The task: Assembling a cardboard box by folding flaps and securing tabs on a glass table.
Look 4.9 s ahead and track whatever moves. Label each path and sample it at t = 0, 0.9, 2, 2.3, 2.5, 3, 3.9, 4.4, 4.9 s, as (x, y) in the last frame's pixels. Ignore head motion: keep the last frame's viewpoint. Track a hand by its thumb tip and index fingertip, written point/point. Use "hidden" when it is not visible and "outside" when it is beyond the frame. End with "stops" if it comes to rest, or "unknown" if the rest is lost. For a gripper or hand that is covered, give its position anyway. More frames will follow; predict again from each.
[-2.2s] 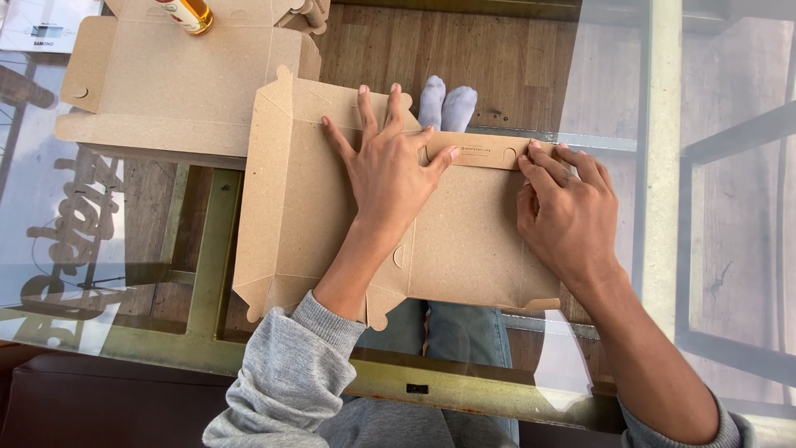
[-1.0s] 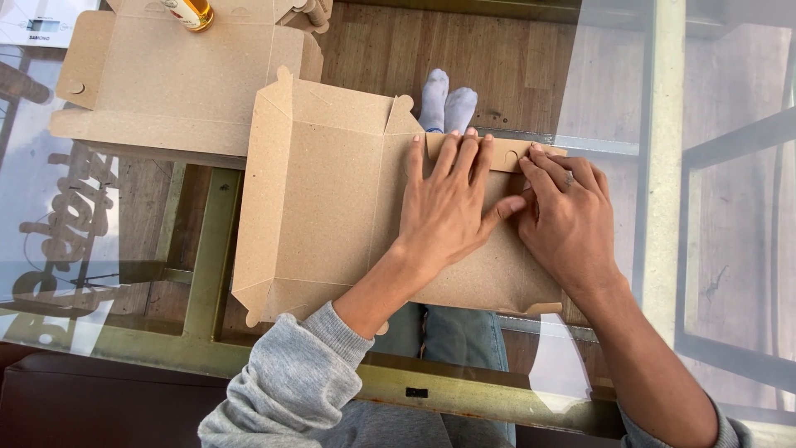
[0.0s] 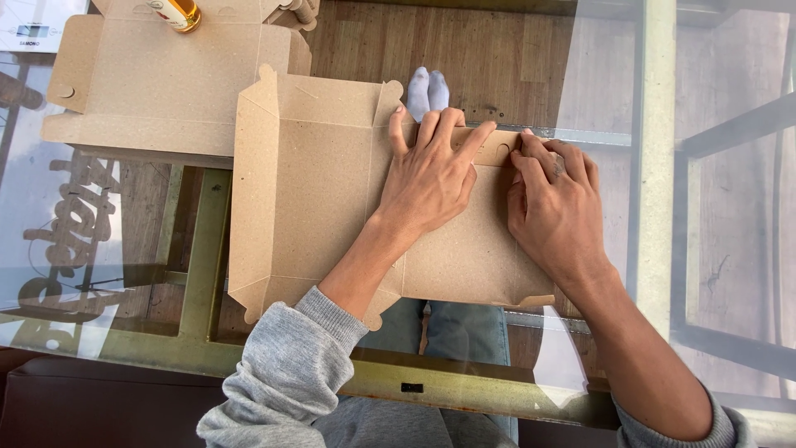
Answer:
left hand: (464, 164)/(487, 128) (471, 165)/(496, 128) (480, 184)/(462, 156) (478, 180)/(479, 141) (486, 185)/(491, 144) (479, 190)/(499, 162) (507, 202)/(493, 164) (503, 201)/(493, 143) (497, 198)/(458, 133)

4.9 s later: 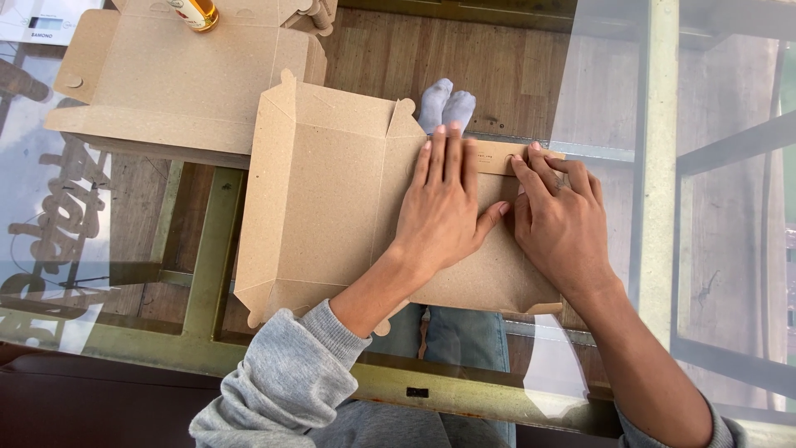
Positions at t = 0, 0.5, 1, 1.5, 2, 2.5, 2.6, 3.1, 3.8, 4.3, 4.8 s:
left hand: (507, 207)/(470, 142) (506, 211)/(476, 144) outside outside outside outside/(607, 446) outside (472, 156)/(468, 158) (484, 178)/(481, 152) (479, 206)/(478, 163) (480, 206)/(478, 162)
right hand: (531, 191)/(515, 161) (530, 193)/(516, 160) (536, 180)/(515, 161) (540, 181)/(524, 164) (541, 174)/(526, 157) (537, 178)/(524, 158) stops

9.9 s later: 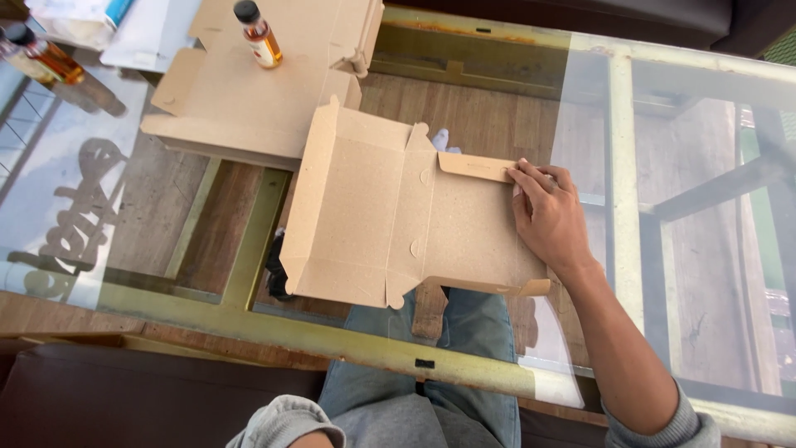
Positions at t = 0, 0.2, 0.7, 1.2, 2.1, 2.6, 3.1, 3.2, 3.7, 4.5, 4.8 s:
brown cardboard box blank: (417, 212) (418, 214) (402, 215) (402, 215) (424, 217) (443, 248) (503, 241) (533, 223) (488, 255) (467, 260) (483, 258)
left hand: outside (475, 339)/(508, 266) (487, 210)/(484, 166) (446, 172)/(442, 166) (441, 196)/(434, 168) (475, 236)/(480, 201) (441, 212)/(465, 195) (412, 174)/(436, 165) (410, 163)/(397, 178) (382, 129)/(399, 143) (403, 160)/(412, 157)
right hand: (519, 191)/(509, 173) (523, 193)/(514, 178) (518, 188)/(508, 174) (518, 189)/(508, 175) (518, 194)/(527, 175) (500, 231)/(528, 209) (589, 253)/(606, 220) (615, 268)/(629, 237) (439, 321)/(457, 283) (471, 212)/(467, 215) (491, 161)/(490, 165)

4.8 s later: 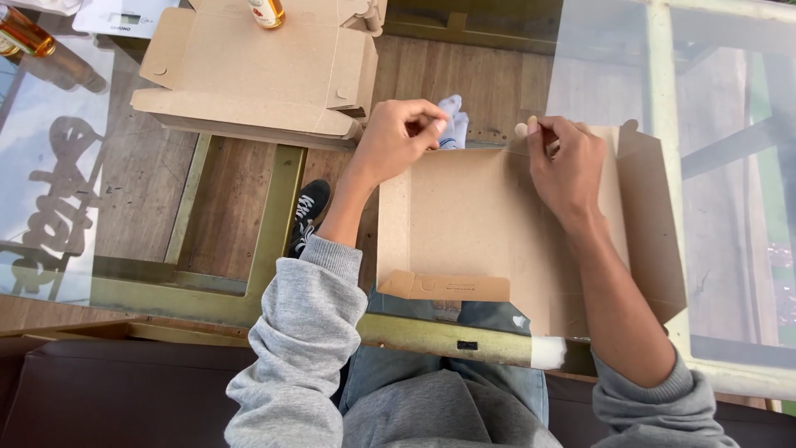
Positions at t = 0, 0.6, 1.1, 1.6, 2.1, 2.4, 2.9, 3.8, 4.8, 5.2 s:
brown cardboard box blank: (525, 230) (541, 222) (544, 227) (543, 226) (541, 224) (539, 215) (539, 213) (532, 208) (532, 196) (532, 197)
left hand: (441, 126)/(451, 123) (474, 157)/(469, 158) (514, 218)/(511, 202) (514, 210)/(516, 181) (519, 216)/(516, 188) (520, 205)/(511, 179) (521, 205)/(516, 176) (516, 187)/(515, 171) (513, 207)/(520, 154) (515, 206)/(514, 157)
right hand: (534, 124)/(532, 129) (534, 136)/(528, 119) (551, 148)/(536, 135) (552, 174)/(534, 170) (533, 172)/(519, 153) (529, 164)/(515, 146) (537, 163)/(525, 145) (540, 168)/(530, 148) (524, 150)/(524, 131) (525, 150)/(523, 130)

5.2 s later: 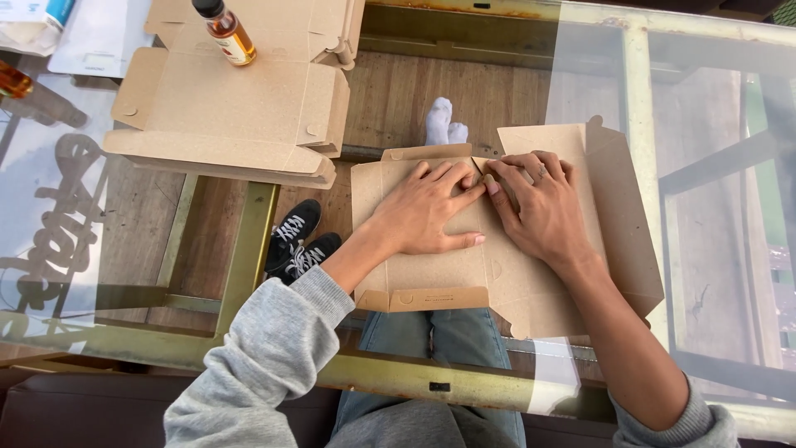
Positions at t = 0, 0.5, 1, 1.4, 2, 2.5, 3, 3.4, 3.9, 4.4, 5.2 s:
brown cardboard box blank: (501, 231) (500, 251) (500, 251) (500, 251) (500, 251) (496, 236) (496, 229) stops
left hand: (483, 242)/(483, 190) (469, 233)/(470, 206) (465, 35)/(439, 70) (447, 68)/(421, 88) (473, 137)/(443, 138) (462, 223)/(462, 220) (463, 206)/(465, 205) (467, 204)/(470, 193) (464, 208)/(486, 191) (463, 213)/(474, 200) (469, 208)/(485, 191)
right hand: (493, 184)/(491, 164) outside outside outside outside (502, 164)/(504, 159) (489, 174)/(501, 153) (495, 167)/(500, 175) (496, 176)/(485, 155) (492, 176)/(480, 157) (494, 176)/(492, 163)

